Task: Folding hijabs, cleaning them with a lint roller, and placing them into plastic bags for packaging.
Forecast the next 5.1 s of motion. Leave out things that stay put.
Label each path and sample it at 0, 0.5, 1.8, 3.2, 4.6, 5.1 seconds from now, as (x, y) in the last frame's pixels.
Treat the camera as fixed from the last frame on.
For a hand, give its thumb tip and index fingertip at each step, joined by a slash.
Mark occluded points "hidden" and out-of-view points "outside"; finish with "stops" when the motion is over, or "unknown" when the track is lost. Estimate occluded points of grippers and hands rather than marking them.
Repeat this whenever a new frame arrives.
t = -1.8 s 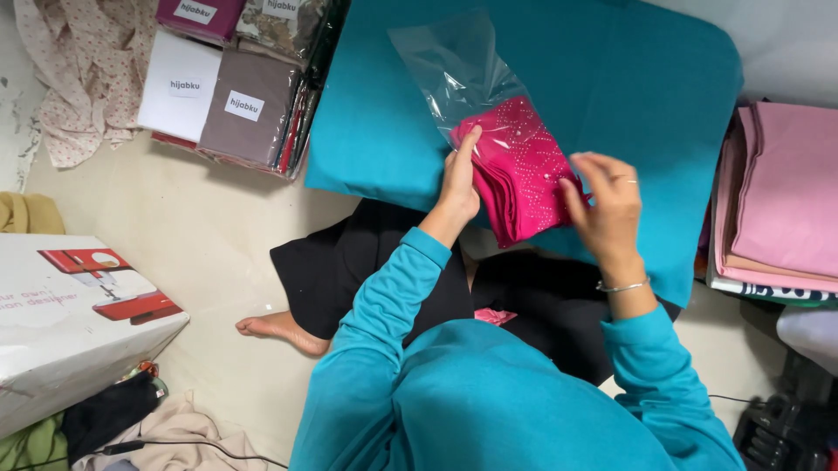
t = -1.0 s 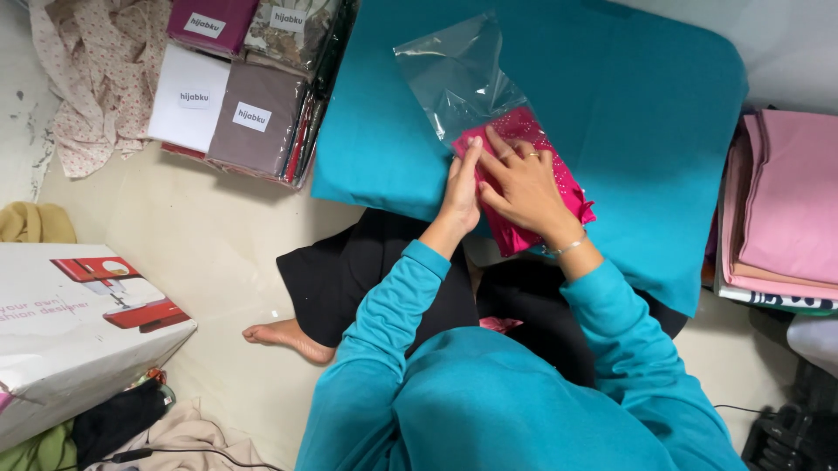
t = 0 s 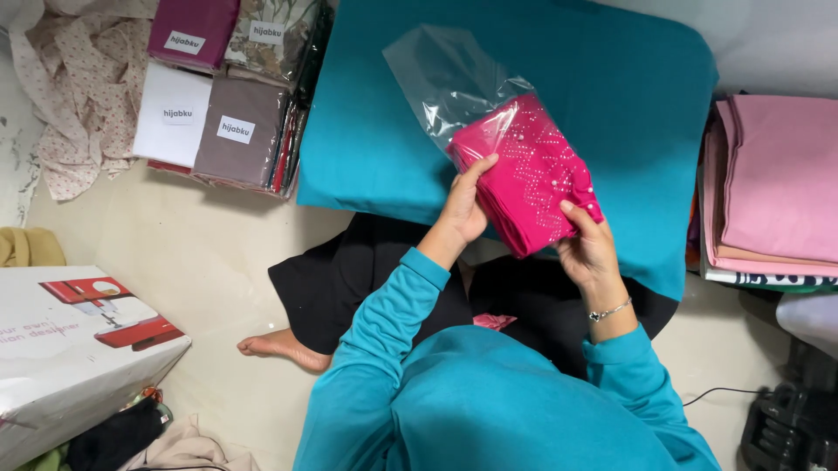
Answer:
magenta rhinestone hijab: (526, 174) (524, 174) (531, 176) (521, 162) (516, 153) (523, 153)
clear plastic bag: (466, 97) (463, 115) (476, 109) (470, 112) (493, 115) (499, 111)
left hand: (499, 154)/(498, 151) (515, 173)/(501, 155) (516, 170)/(495, 153) (537, 174)/(535, 122) (483, 158)/(438, 140) (502, 155)/(483, 141)
right hand: (562, 199)/(565, 188) (550, 212)/(559, 199) (537, 210)/(557, 191) (571, 182)/(582, 156) (555, 181)/(573, 168) (553, 188)/(557, 183)

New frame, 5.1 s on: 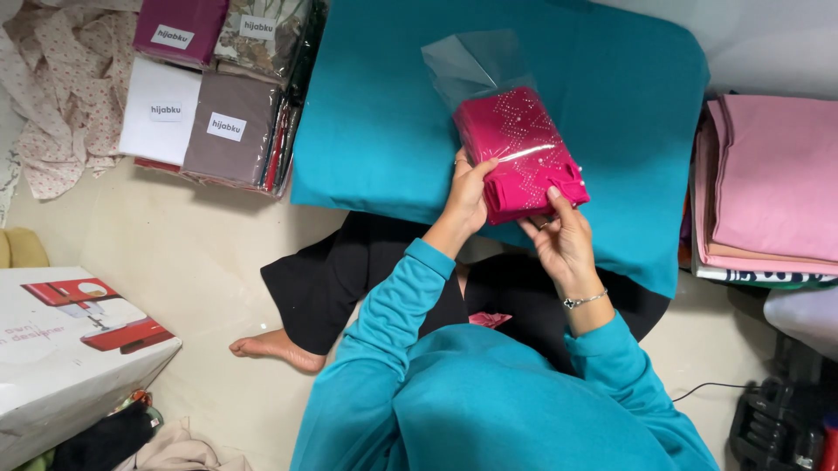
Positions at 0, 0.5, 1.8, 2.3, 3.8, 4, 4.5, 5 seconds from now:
magenta rhinestone hijab: (519, 153) (514, 141) (492, 127) (486, 120) (474, 111) (472, 101) (479, 110) (473, 118)
clear plastic bag: (495, 111) (486, 111) (475, 106) (476, 102) (469, 108) (477, 116) (484, 126) (478, 134)
left hand: (497, 156)/(478, 141) (516, 159)/(503, 146) (529, 142)/(527, 145) (515, 152)/(516, 148) (474, 174)/(477, 175) (477, 179)/(482, 177) (489, 196)/(492, 178) (468, 195)/(470, 181)
right hand: (549, 189)/(553, 184) (527, 176)/(546, 165) (536, 164)/(546, 151) (522, 170)/(537, 160) (487, 156)/(482, 161) (485, 142)/(481, 151) (511, 161)/(508, 167) (488, 208)/(487, 199)

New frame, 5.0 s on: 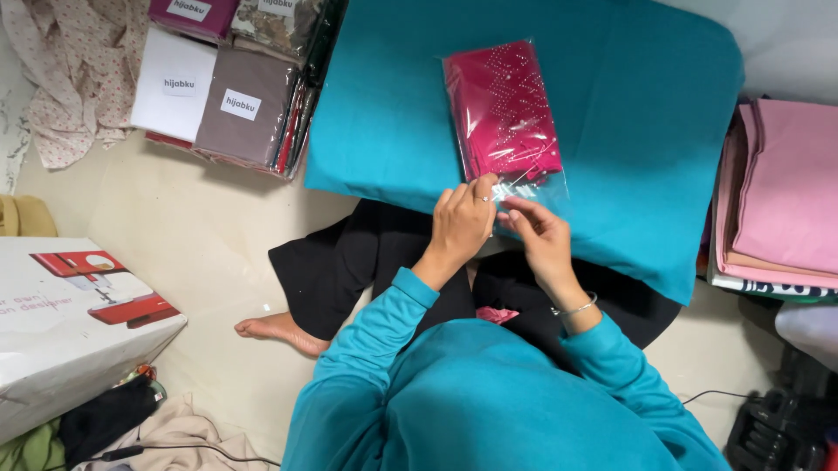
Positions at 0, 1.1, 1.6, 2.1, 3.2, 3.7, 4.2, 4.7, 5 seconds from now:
left hand: (491, 194)/(495, 180) (499, 136)/(508, 104) (489, 169)/(492, 118) (471, 237)/(508, 192) (513, 231)/(530, 196) (533, 161)/(544, 152) (536, 147)/(539, 151) (467, 238)/(508, 207) (485, 221)/(495, 214)
right hand: (510, 209)/(510, 199) (496, 192)/(476, 164) (574, 204)/(553, 199) (458, 102)/(461, 56) (535, 241)/(528, 235) (546, 195)/(559, 178) (552, 199)/(555, 183) (581, 215)/(564, 175) (544, 249)/(538, 188)

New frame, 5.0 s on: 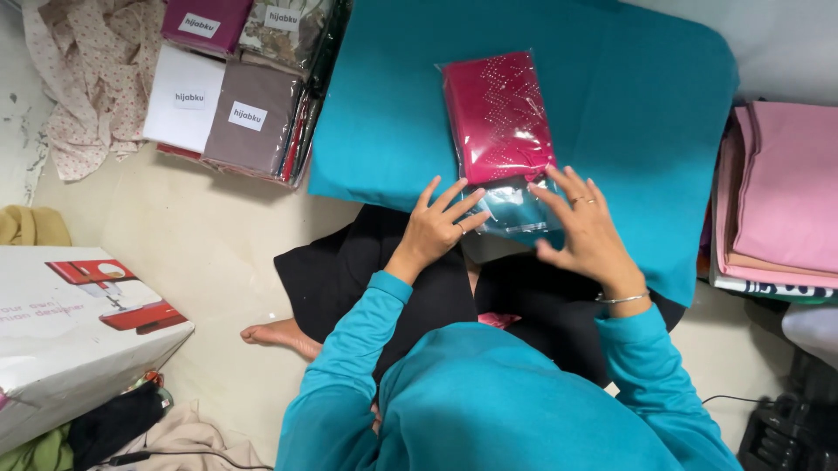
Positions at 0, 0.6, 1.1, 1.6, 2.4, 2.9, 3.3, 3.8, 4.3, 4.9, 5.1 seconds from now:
magenta rhinestone hijab: (498, 118) (479, 96) (476, 154) (471, 151) (468, 151) (469, 153) (468, 155) (468, 158) (473, 158) (481, 163) (481, 163)
clear plastic bag: (501, 141) (501, 88) (500, 155) (498, 154) (496, 152) (498, 154) (496, 156) (493, 160) (495, 161) (503, 168) (503, 168)
white hijabku label card: hidden hidden hidden hidden outside (648, 22) (584, 173) (546, 155) (546, 154) (520, 171) (513, 170)
left hand: (479, 220)/(489, 213) (457, 151)/(445, 107) (469, 147)/(472, 115) (524, 155)/(508, 104) (518, 157)/(504, 111) (518, 159)/(504, 114) (568, 199)/(565, 151) (597, 196)/(575, 171) (602, 172)/(600, 152) (587, 169)/(562, 164) (614, 153)/(527, 162)
right hand: (537, 247)/(529, 187) (592, 46)/(557, 40) (578, 157)/(568, 156) (679, 47)/(676, 37) outside (668, 21)/(671, 12) (599, 175)/(602, 161) (556, 166)/(559, 157) (555, 178)/(556, 169) (555, 194)/(554, 191) (576, 190)/(575, 189)

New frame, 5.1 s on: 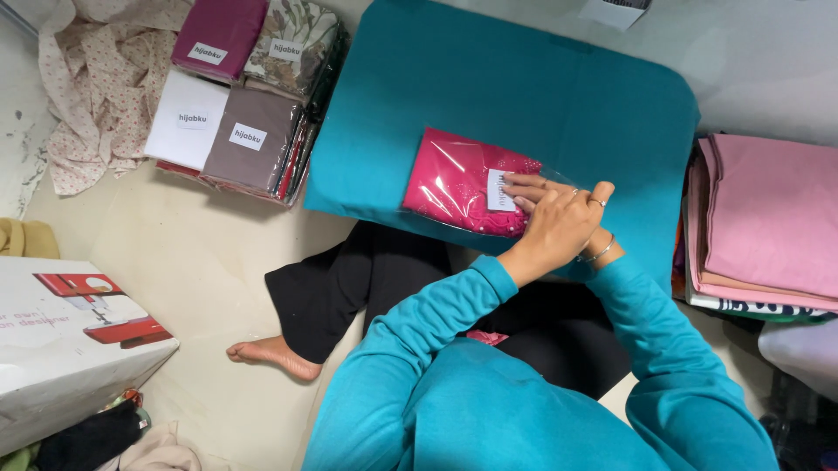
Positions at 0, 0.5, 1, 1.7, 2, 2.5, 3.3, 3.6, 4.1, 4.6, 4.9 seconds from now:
magenta rhinestone hijab: (471, 182) (471, 181) (472, 183) (472, 185) (475, 184) (474, 185) (473, 185) (472, 185) (476, 185) (475, 185) (521, 137)
clear plastic bag: (492, 187) (492, 186) (493, 188) (496, 192) (497, 191) (497, 192) (495, 191) (494, 191) (500, 192) (500, 192) (548, 128)
white hijabku label card: (501, 190) (491, 185) (485, 183) (479, 183) (478, 184) (472, 186) (472, 181) (472, 181) (476, 184) (476, 184) (500, 152)
left hand: (596, 173)/(514, 180) (605, 203)/(601, 191) (594, 213)/(599, 204) (535, 191)/(537, 174) (446, 176)/(439, 154) (452, 179)/(442, 156) (451, 183)/(443, 159) (451, 184)/(441, 158) (458, 186)/(442, 159) (541, 178)/(530, 159) (554, 116)/(543, 101)
right hand: (562, 208)/(561, 208) (548, 192)/(568, 181) (537, 198)/(543, 181) (517, 211)/(505, 198) (520, 208)/(494, 199) (527, 209)/(487, 200) (519, 205)/(482, 192) (516, 204)/(480, 191) (561, 223)/(534, 198) (591, 224)/(594, 213) (580, 183)/(597, 157)

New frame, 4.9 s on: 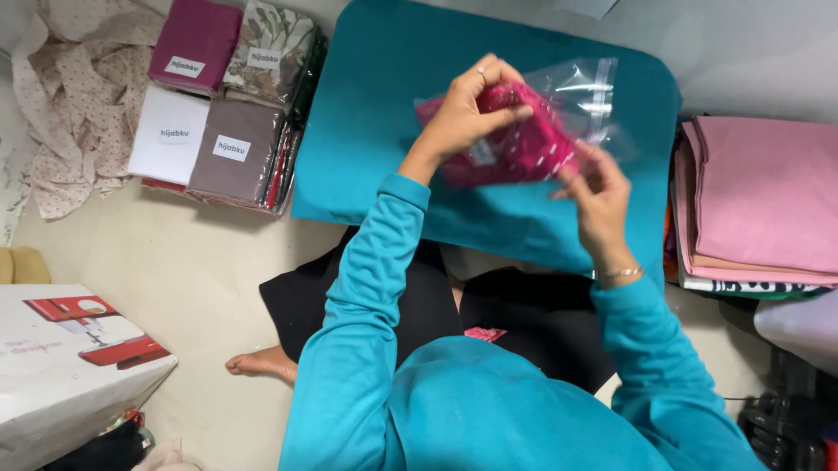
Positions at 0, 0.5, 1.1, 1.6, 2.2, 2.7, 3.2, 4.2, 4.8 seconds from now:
magenta rhinestone hijab: (500, 135) (491, 169) (494, 174) (495, 171) (491, 170) (491, 163) (489, 162) (489, 169) (501, 150)
clear plastic bag: (526, 124) (488, 191) (491, 186) (495, 173) (491, 171) (491, 163) (489, 162) (489, 170) (501, 150)
left hand: (530, 112)/(518, 97) (445, 239)/(432, 240) (443, 233)/(444, 229) (450, 205)/(447, 214) (448, 201)/(446, 209) (446, 205)/(444, 209) (477, 200)/(478, 183) (461, 232)/(468, 209) (485, 184)/(481, 146)
right hand: (562, 177)/(578, 150) (519, 253)/(513, 247) (529, 256)/(522, 252) (541, 226)/(528, 232) (541, 207)/(552, 192) (456, 175)/(456, 140) (462, 180)/(456, 145) (485, 170)/(479, 140) (532, 172)/(536, 148)

